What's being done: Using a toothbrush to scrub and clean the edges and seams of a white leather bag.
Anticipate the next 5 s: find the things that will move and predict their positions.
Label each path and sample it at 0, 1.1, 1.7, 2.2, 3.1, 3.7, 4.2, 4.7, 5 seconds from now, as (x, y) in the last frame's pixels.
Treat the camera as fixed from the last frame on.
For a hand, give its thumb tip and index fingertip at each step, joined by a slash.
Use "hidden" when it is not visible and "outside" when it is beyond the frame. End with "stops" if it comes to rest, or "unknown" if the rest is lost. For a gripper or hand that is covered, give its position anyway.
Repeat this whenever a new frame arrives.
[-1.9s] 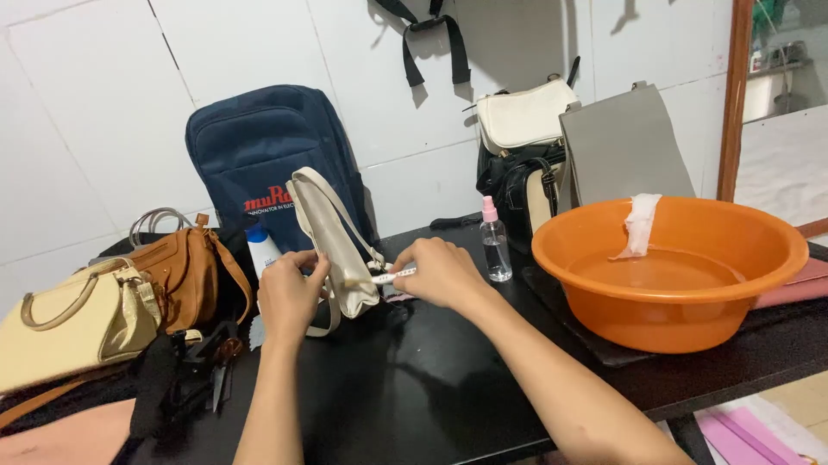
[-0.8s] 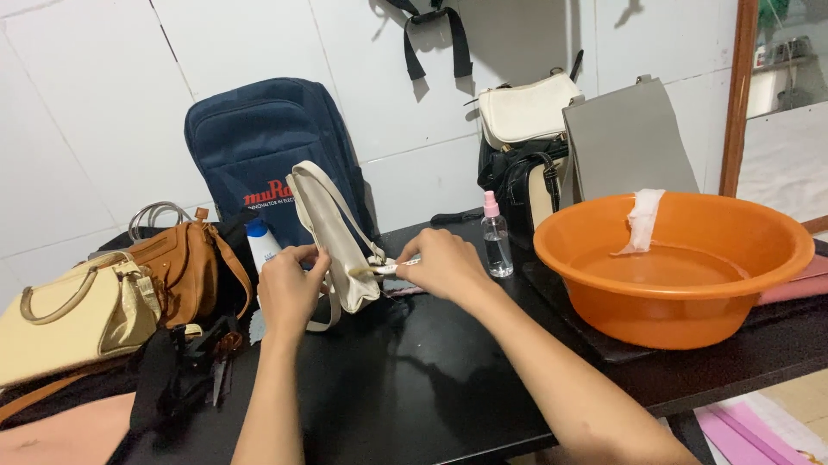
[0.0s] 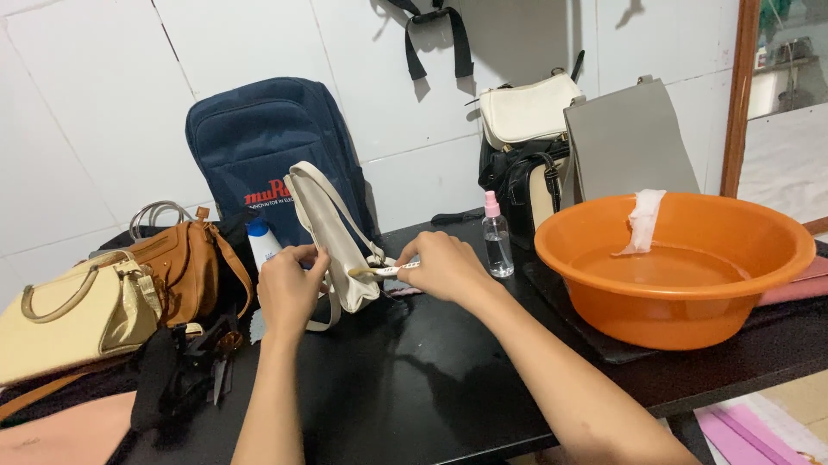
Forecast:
white patterned toothbrush: (387, 271) (385, 273) (382, 234) (384, 244) (381, 280) (378, 223) (372, 222) (375, 263) (381, 275)
left hand: (321, 250)/(318, 251) (320, 250)/(317, 248) (335, 259)/(332, 250) (334, 254)/(331, 248) (303, 242)/(306, 243) (332, 241)/(331, 239) (327, 242)/(327, 234) (304, 247)/(313, 250) (300, 251)/(309, 252)
right hand: (396, 277)/(403, 269) (394, 277)/(400, 267) (397, 242)/(401, 235) (398, 253)/(400, 248) (393, 290)/(395, 283) (397, 238)/(395, 231) (392, 241)/(392, 235) (393, 272)/(390, 262) (398, 284)/(398, 276)

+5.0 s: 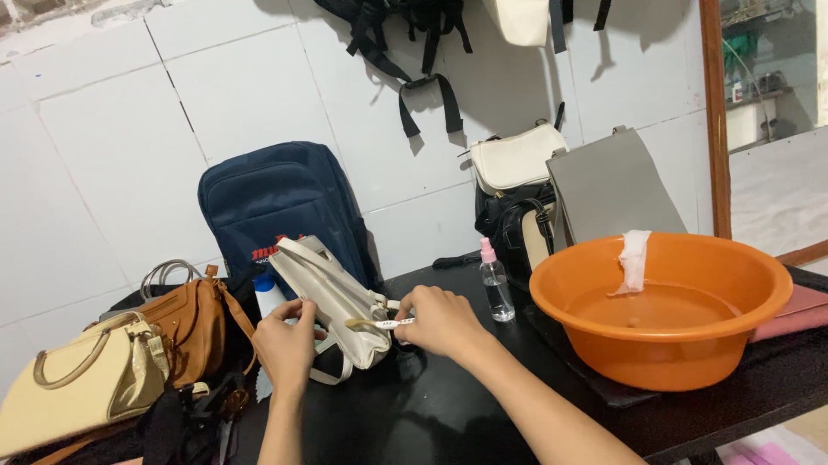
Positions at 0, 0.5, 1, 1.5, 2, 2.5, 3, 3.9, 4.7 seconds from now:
white leather handbag: (330, 301) (335, 299) (344, 298) (332, 302) (353, 292) (345, 296) (333, 298) (347, 294) (334, 296)
white patterned toothbrush: (384, 324) (377, 299) (373, 299) (383, 325) (371, 283) (377, 305) (384, 326) (373, 296) (383, 324)
left hand: (306, 304)/(314, 304) (313, 293)/(319, 297) (323, 296)/(322, 293) (303, 303)/(308, 302) (333, 291)/(328, 286) (322, 292)/(323, 293) (310, 299)/(309, 297) (326, 297)/(324, 289) (312, 298)/(312, 300)
right hand: (401, 333)/(401, 325) (392, 306)/(390, 304) (391, 312)/(390, 307) (395, 329)/(401, 334) (389, 299)/(387, 295) (393, 318)/(393, 319) (399, 326)/(405, 335) (391, 313)/(386, 301) (392, 336)/(401, 329)

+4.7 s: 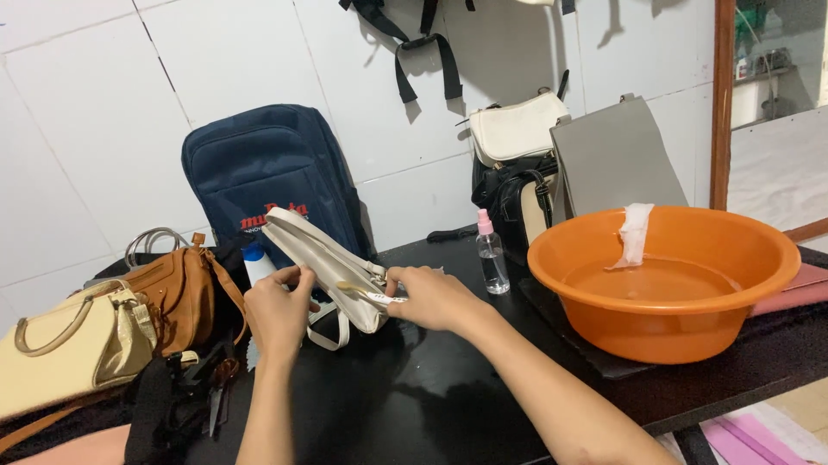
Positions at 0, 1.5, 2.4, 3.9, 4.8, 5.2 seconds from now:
white leather handbag: (325, 267) (322, 271) (348, 266) (351, 263) (324, 268) (347, 261)
white patterned toothbrush: (375, 296) (374, 304) (365, 250) (368, 250) (371, 292) (366, 239)
left hand: (301, 269)/(302, 271) (291, 269)/(295, 271) (321, 263)/(320, 257) (331, 264)/(323, 251) (300, 266)/(294, 263) (336, 263)/(330, 254)
right hand: (385, 309)/(394, 302) (386, 314)/(392, 308) (384, 267)/(378, 257) (385, 268)/(383, 260) (379, 303)/(388, 295) (381, 258)/(378, 246)

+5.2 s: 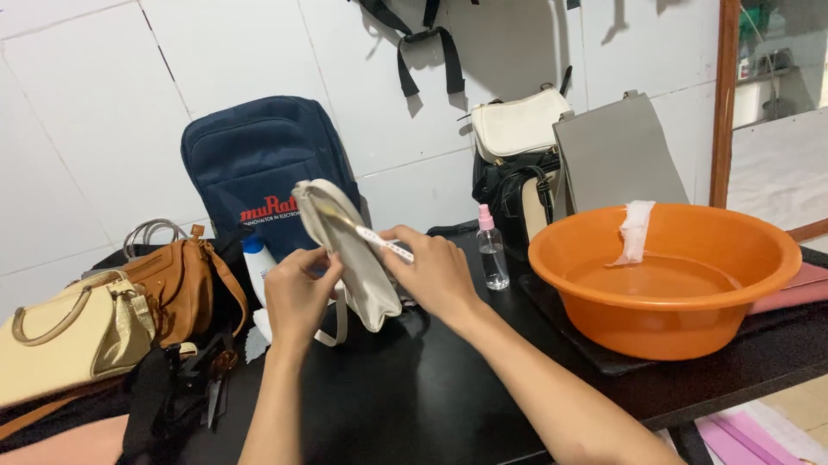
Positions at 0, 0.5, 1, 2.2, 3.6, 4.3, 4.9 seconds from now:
white leather handbag: (348, 256) (341, 260) (323, 263) (328, 262) (319, 264) (336, 260) (341, 260)
white patterned toothbrush: (367, 234) (365, 258) (369, 286) (362, 272) (363, 286) (368, 258) (363, 255)
left hand: (337, 257)/(331, 249) (321, 258)/(315, 250) (299, 263)/(295, 259) (304, 259)/(301, 253) (293, 262)/(289, 258) (312, 255)/(307, 250) (322, 257)/(316, 253)
right hand: (383, 253)/(379, 241) (382, 276)/(380, 265) (382, 297)/(386, 290) (380, 288)/(378, 281) (382, 301)/(379, 296) (387, 269)/(381, 245) (380, 276)/(374, 264)

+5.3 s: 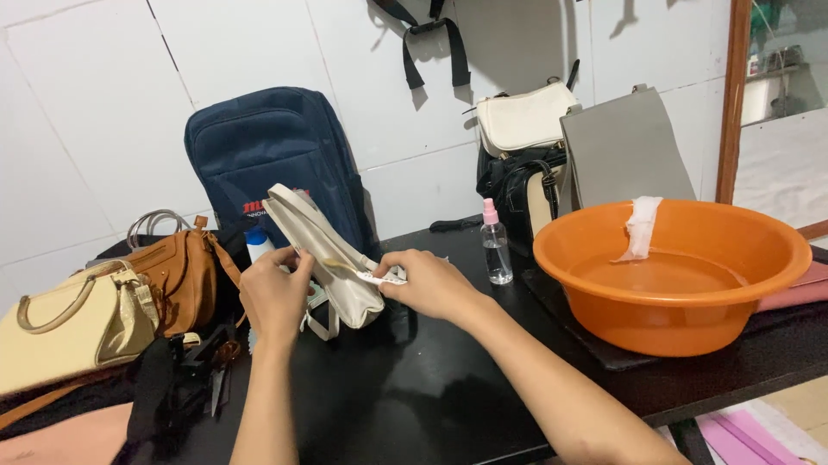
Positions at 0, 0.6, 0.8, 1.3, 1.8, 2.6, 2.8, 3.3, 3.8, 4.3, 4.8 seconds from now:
white leather handbag: (325, 256) (346, 251) (351, 250) (330, 254) (327, 254) (336, 252) (323, 256) (324, 255) (348, 249) (324, 254) (323, 256)
white patterned toothbrush: (365, 275) (366, 234) (367, 229) (363, 268) (364, 268) (365, 259) (365, 278) (367, 276) (366, 232) (365, 276) (366, 278)
left hand: (299, 254)/(297, 251) (324, 249)/(320, 242) (330, 249)/(323, 239) (306, 252)/(302, 246) (301, 252)/(298, 246) (313, 249)/(307, 245) (298, 257)/(296, 255) (298, 255)/(294, 249) (330, 249)/(324, 243) (298, 255)/(295, 251) (299, 255)/(292, 249)
right hand: (386, 287)/(381, 282) (386, 255)/(376, 238) (383, 247)/(376, 230) (380, 285)/(375, 275) (384, 279)/(380, 267) (380, 277)/(378, 266) (384, 290)/(378, 285) (384, 287)/(381, 278) (380, 255)/(372, 236) (383, 293)/(379, 285) (383, 293)/(380, 284)

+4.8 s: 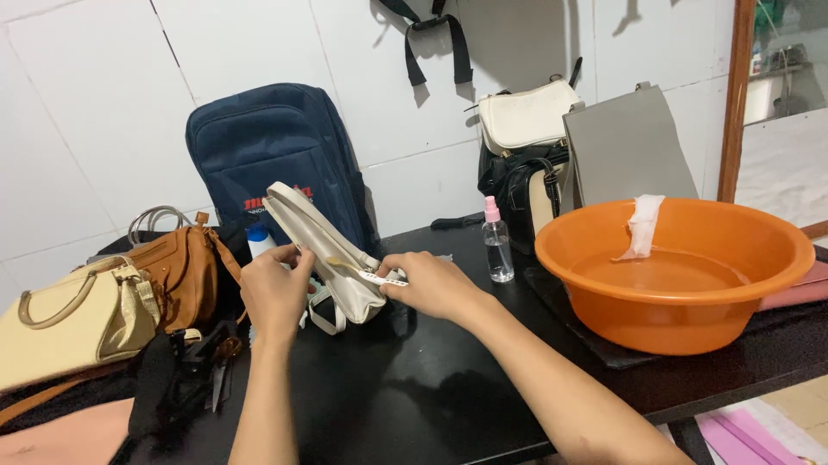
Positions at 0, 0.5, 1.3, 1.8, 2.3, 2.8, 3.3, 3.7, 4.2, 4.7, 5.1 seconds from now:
white leather handbag: (325, 253) (342, 247) (330, 251) (334, 250) (353, 246) (332, 251) (341, 247) (351, 248) (330, 250) (338, 249) (351, 246)
white patterned toothbrush: (367, 275) (368, 242) (368, 269) (368, 252) (369, 233) (367, 266) (368, 248) (367, 240) (368, 269) (369, 252) (370, 226)
left hand: (300, 253)/(294, 246) (321, 246)/(315, 238) (310, 248)/(305, 242) (314, 250)/(310, 244) (333, 247)/(327, 237) (310, 250)/(303, 244) (321, 249)/(314, 242) (331, 246)/(325, 238) (307, 252)/(304, 246) (319, 247)/(312, 242) (333, 247)/(327, 239)
right hand: (385, 290)/(382, 282) (382, 257)/(378, 245) (386, 286)/(383, 276) (384, 268)/(380, 255) (383, 247)/(376, 232) (386, 280)/(382, 267) (385, 266)/(379, 252) (381, 257)/(375, 241) (384, 286)/(381, 271) (387, 269)/(383, 254) (386, 244)/(377, 227)

